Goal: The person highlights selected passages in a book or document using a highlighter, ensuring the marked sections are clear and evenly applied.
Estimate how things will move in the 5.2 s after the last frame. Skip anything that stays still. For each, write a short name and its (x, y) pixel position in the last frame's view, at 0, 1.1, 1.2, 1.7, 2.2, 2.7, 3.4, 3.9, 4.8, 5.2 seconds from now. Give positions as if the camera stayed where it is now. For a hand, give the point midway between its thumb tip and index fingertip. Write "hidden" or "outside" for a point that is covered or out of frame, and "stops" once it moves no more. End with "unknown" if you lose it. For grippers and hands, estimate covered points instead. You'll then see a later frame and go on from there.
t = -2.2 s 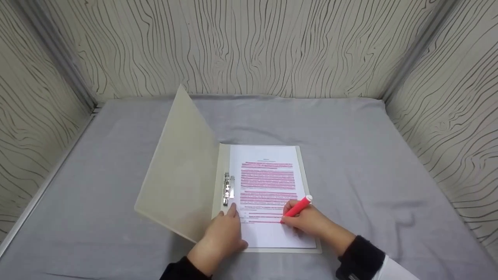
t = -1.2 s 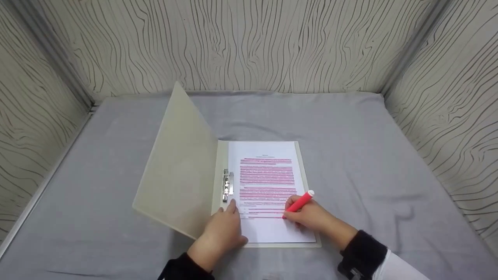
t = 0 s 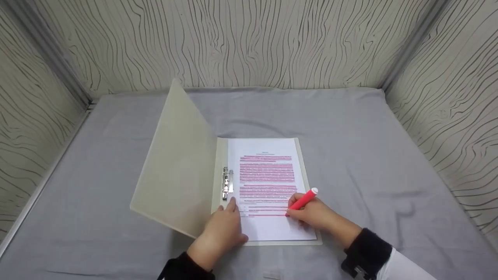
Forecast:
pink highlighter: (303, 201) (308, 201) (308, 200) (310, 201) (312, 200) (314, 201) (316, 201) (318, 200) (320, 200) (324, 195)
left hand: (247, 228) (246, 228) (246, 228) (246, 228) (246, 228) (246, 228) (247, 228) (246, 228) (252, 230) (280, 276)
right hand: (294, 218) (298, 219) (298, 219) (301, 219) (302, 218) (304, 218) (307, 218) (309, 218) (310, 218) (311, 211)

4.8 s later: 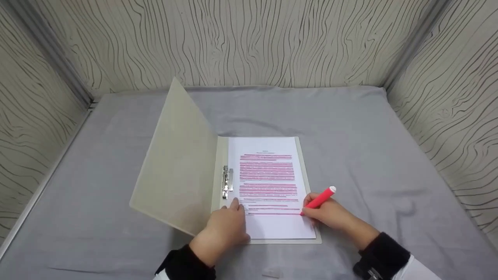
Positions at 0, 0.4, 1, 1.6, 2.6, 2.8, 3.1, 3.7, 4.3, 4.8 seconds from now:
pink highlighter: (320, 199) (324, 194) (328, 196) (322, 195) (304, 200) (302, 199) (302, 200) (301, 199) (304, 193) (327, 190)
clear highlighter cap: (271, 275) hidden hidden (265, 220) (275, 206) (276, 206) (277, 207) (277, 205) (282, 204) (327, 216)
left hand: (252, 228) (279, 274) (276, 273) (270, 228) (279, 215) (280, 215) (281, 214) (282, 212) (285, 214) (254, 200)
right hand: (310, 217) (311, 210) (313, 209) (307, 204) (292, 206) (292, 206) (292, 205) (291, 205) (291, 202) (324, 203)

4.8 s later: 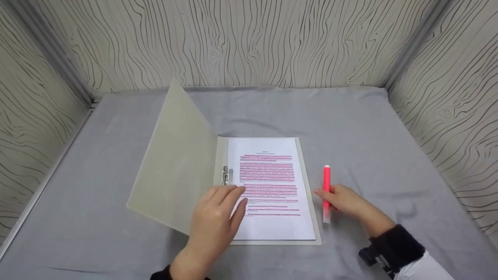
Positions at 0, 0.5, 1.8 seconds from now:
left hand: (253, 201) (130, 171) unknown

